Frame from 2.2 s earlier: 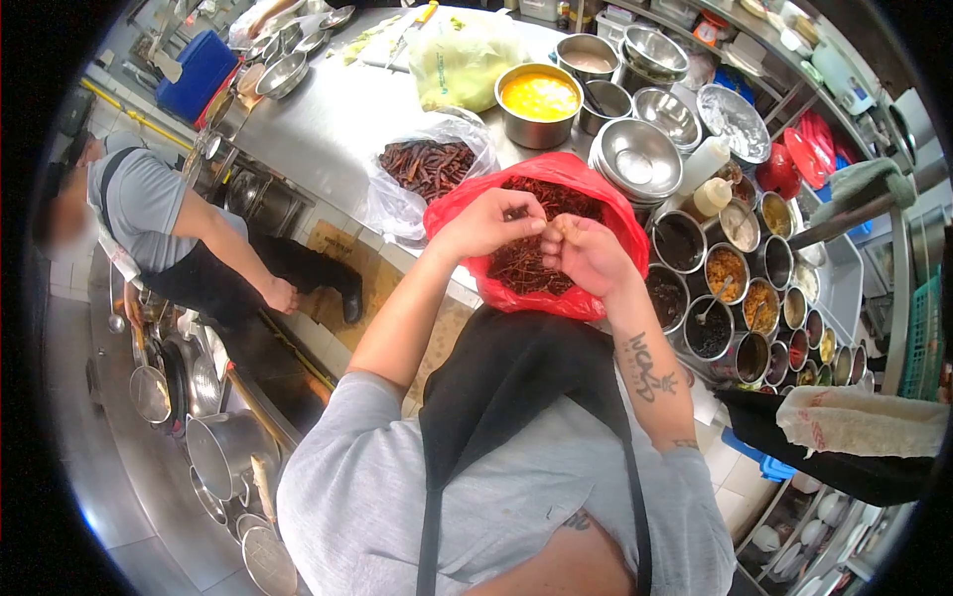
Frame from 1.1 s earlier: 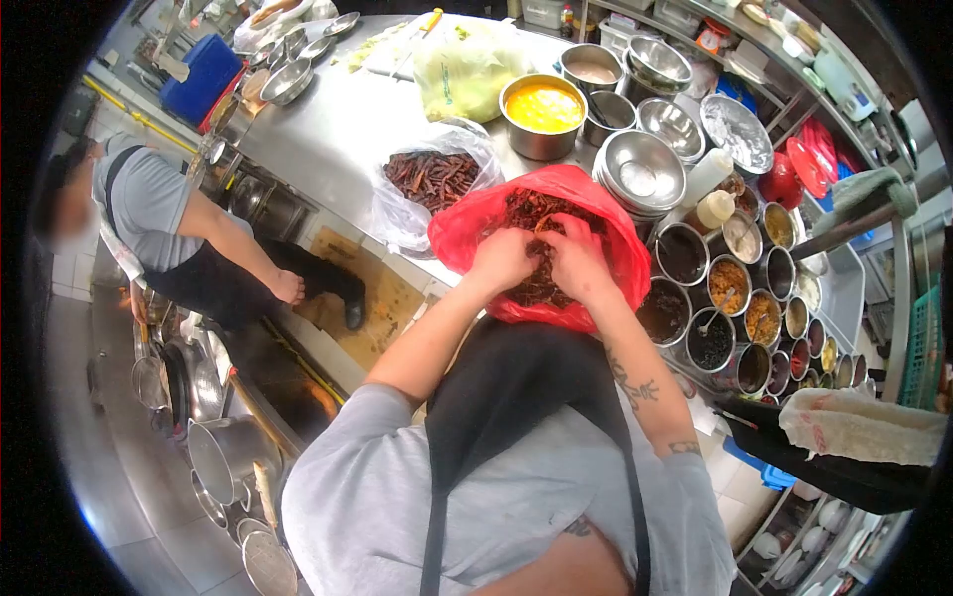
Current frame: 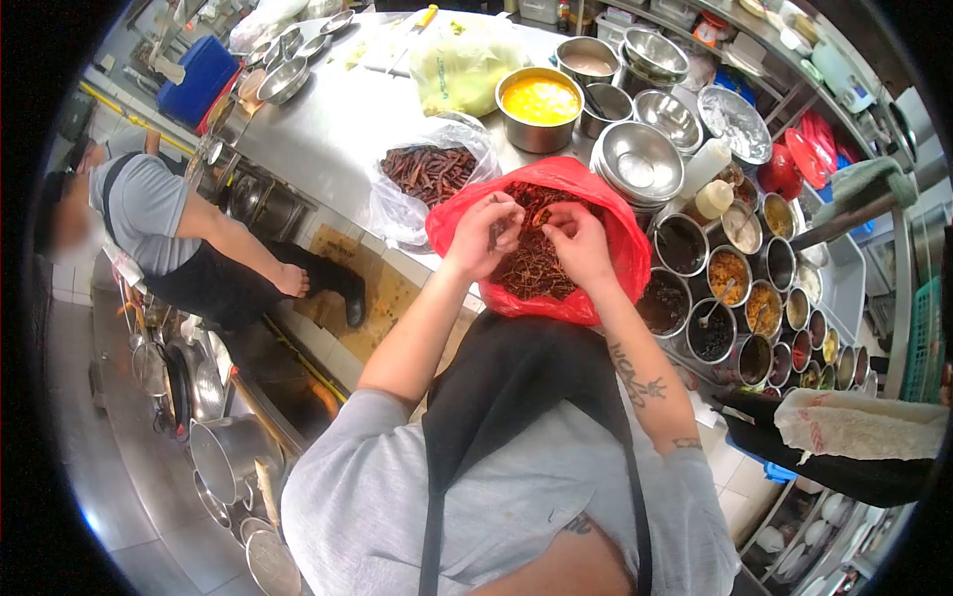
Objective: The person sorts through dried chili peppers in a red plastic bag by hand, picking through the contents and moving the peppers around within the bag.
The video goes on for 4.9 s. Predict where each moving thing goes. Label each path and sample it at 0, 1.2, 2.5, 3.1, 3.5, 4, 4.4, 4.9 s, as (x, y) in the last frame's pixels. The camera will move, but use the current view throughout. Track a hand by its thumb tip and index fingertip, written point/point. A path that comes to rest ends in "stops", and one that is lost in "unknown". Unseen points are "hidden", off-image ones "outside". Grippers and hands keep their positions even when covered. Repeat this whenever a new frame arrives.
left hand: (509, 199)/(507, 210) (521, 207)/(528, 215) (516, 249)/(508, 241) (525, 246)/(522, 240) (527, 235)/(524, 234) (533, 244)/(532, 231) (538, 232)/(534, 230) (509, 221)/(517, 230)
right hand: (545, 226)/(549, 213) (542, 231)/(544, 229) (539, 243)/(535, 230) (540, 235)/(540, 231) (546, 229)/(549, 227) (544, 238)/(544, 237) (550, 217)/(541, 216) (542, 256)/(547, 242)

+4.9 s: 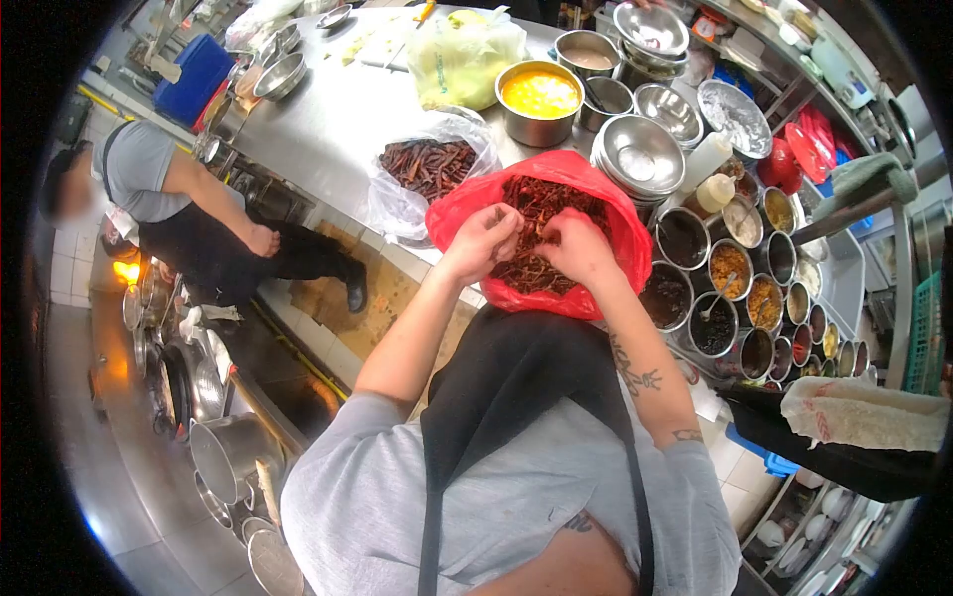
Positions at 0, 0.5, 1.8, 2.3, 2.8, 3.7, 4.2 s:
right hand: (543, 250)/(549, 236) (557, 223)/(557, 222) (558, 235)/(560, 228) (559, 212)/(558, 207) (548, 242)/(552, 230) (553, 225)/(557, 223) (553, 224)/(555, 220)

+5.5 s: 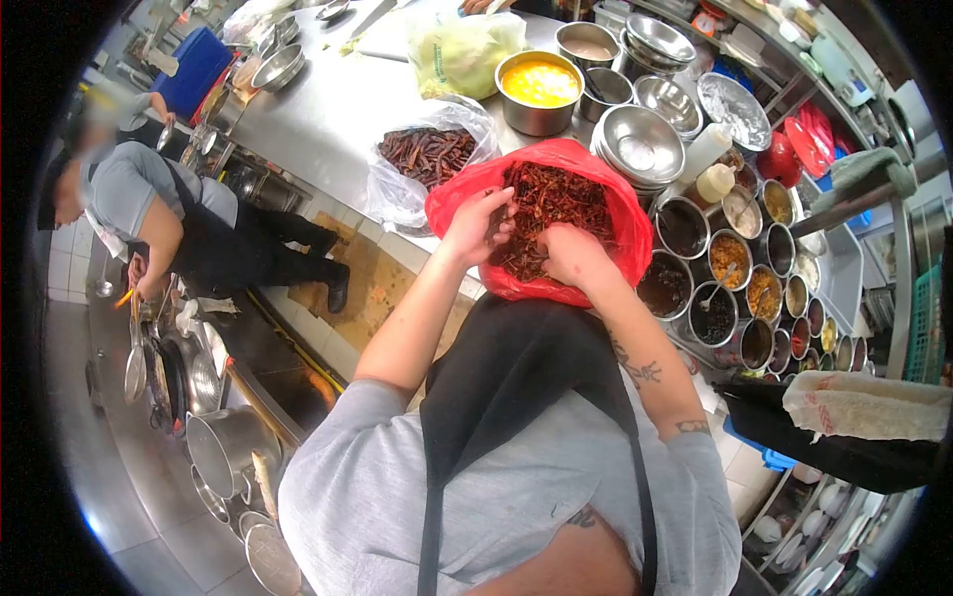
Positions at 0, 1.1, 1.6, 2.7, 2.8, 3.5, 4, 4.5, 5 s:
handful of dried chilies: (497, 219) (517, 213) (522, 216) (496, 220) (496, 220) (522, 225) (512, 204) (492, 222) (497, 221)
left hand: (508, 190)/(505, 201) (537, 208)/(536, 219) (546, 220)/(542, 231) (510, 189)/(516, 198) (511, 189)/(514, 197) (539, 239)/(540, 233) (534, 205)/(528, 213) (507, 185)/(513, 199) (514, 200)/(511, 205)
right hand: (554, 260)/(548, 255) (542, 221)/(543, 218) (549, 213)/(548, 218) (541, 264)/(533, 253) (543, 270)/(536, 260) (544, 231)/(545, 227) (543, 227)/(544, 226) (537, 222)/(539, 216) (541, 259)/(527, 254)

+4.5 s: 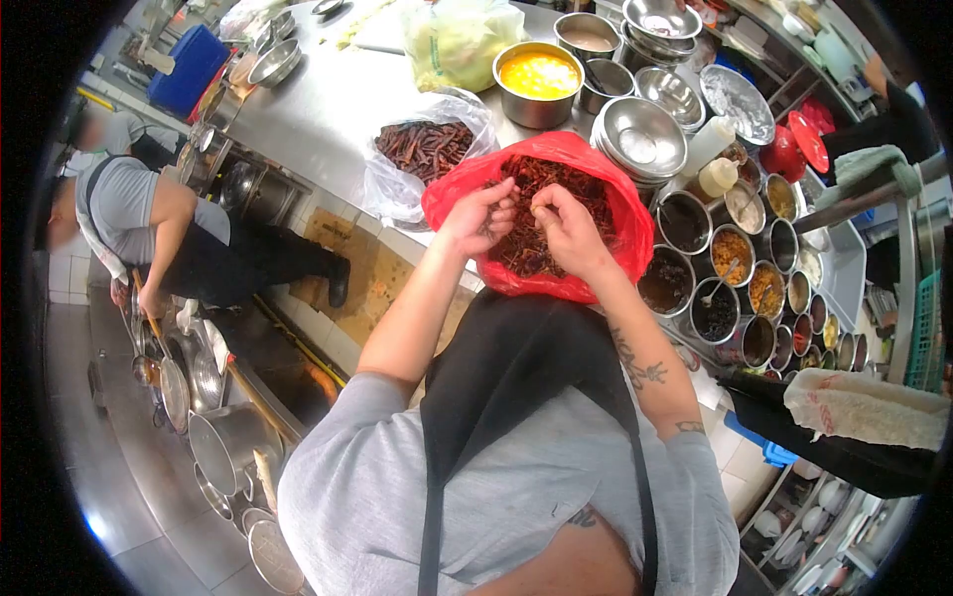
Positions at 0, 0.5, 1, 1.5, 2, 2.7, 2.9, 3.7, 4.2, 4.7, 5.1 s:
pile of dried red chilies: (530, 229) (530, 229) (530, 229) (530, 229) (530, 229) (565, 220) (565, 225) (556, 235) stops
handful of dried chilies: (490, 218) (495, 217) (510, 208) (523, 218) (428, 138) hidden hidden hidden hidden hidden hidden
left hand: (505, 179)/(511, 193) (512, 195)/(509, 200) (534, 216)/(534, 213) (544, 229)/(542, 220) (435, 110)/(436, 112) (540, 269)/(545, 211) (540, 287)/(553, 215) (534, 220)/(529, 184) (536, 200)/(527, 194) (536, 200)/(527, 205) (535, 185)/(536, 192)
right hand: (536, 217)/(538, 211) (541, 255)/(527, 250) (546, 211)/(548, 208) (545, 213)/(545, 215) (545, 218)/(548, 203) (572, 245)/(596, 204) (569, 278)/(586, 220) (587, 199)/(591, 187) (594, 219)/(589, 215) (553, 216)/(553, 210) (552, 210)/(553, 214)

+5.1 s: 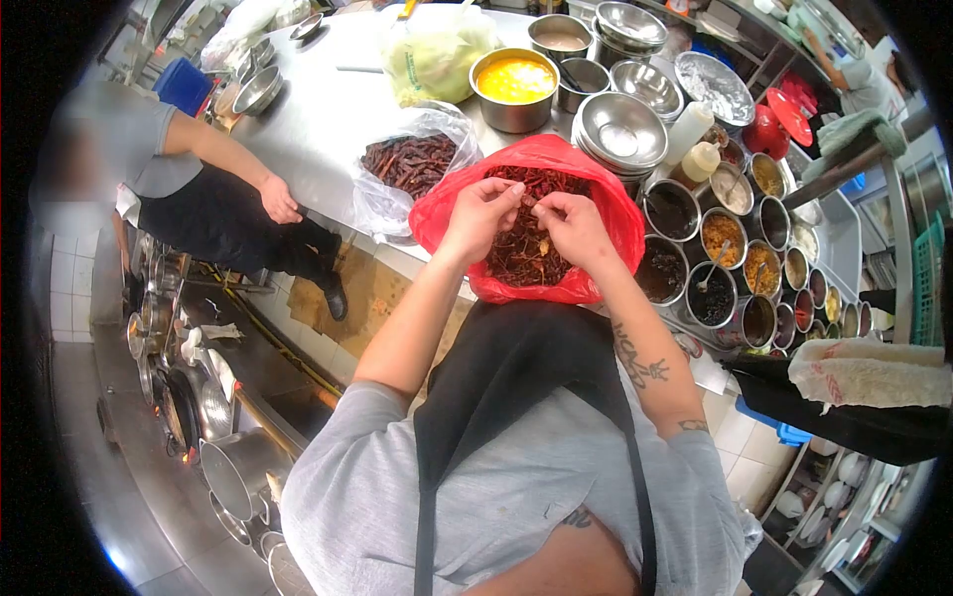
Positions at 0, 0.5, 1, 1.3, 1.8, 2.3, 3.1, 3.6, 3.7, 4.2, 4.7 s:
handful of dried chilies: hidden hidden hidden hidden (510, 194) (515, 191) (501, 209) (502, 216) (502, 218) (503, 225) hidden
left hand: (518, 188)/(520, 195) (506, 176)/(512, 181) (528, 198)/(519, 189) (521, 188)/(524, 193) (538, 194)/(538, 195) (540, 185)/(539, 193) (513, 186)/(516, 192) (543, 225)/(545, 213) (544, 219)/(543, 212) (518, 203)/(515, 208) (532, 202)/(535, 207)
right hand: (538, 210)/(539, 214) (552, 206)/(553, 201) (560, 201)/(558, 197) (555, 197)/(558, 192) (567, 192)/(573, 193) (549, 204)/(546, 191) (567, 247)/(577, 242) (555, 212)/(557, 214) (554, 212)/(552, 211) (569, 237)/(578, 222) (539, 223)/(543, 214)

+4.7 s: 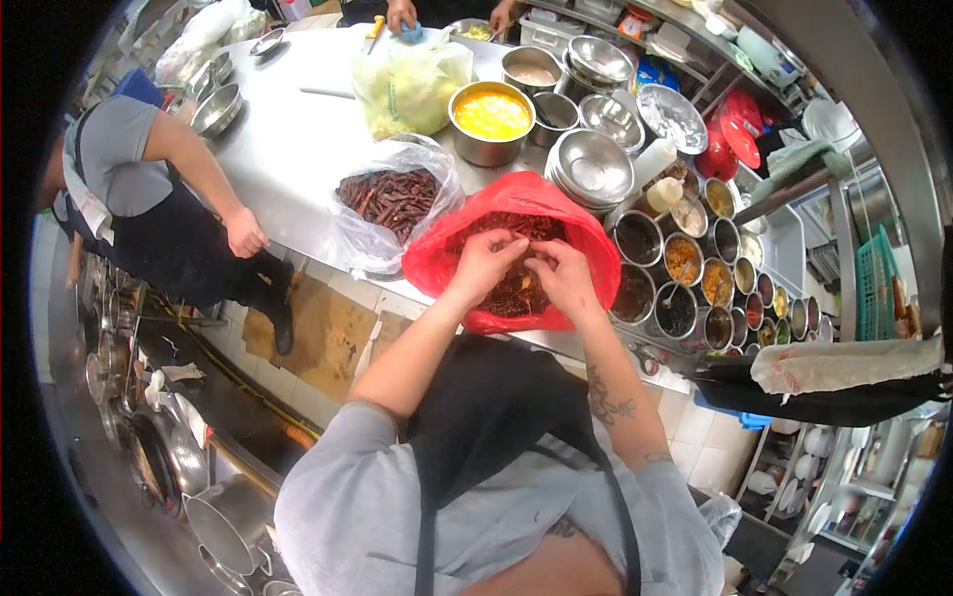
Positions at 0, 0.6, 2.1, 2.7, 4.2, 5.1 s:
handful of dried chilies: hidden hidden (489, 227) (491, 240) (495, 238) (502, 244)
left hand: (524, 242)/(525, 246) (531, 245)/(536, 258) (515, 227)/(510, 233) (501, 217)/(504, 229) (518, 238)/(518, 242) (520, 247)/(518, 244)
right hand: (530, 261)/(533, 251) (548, 276)/(556, 277) (540, 255)/(543, 249) (522, 254)/(521, 249) (523, 246)/(526, 246) (527, 240)/(529, 241)

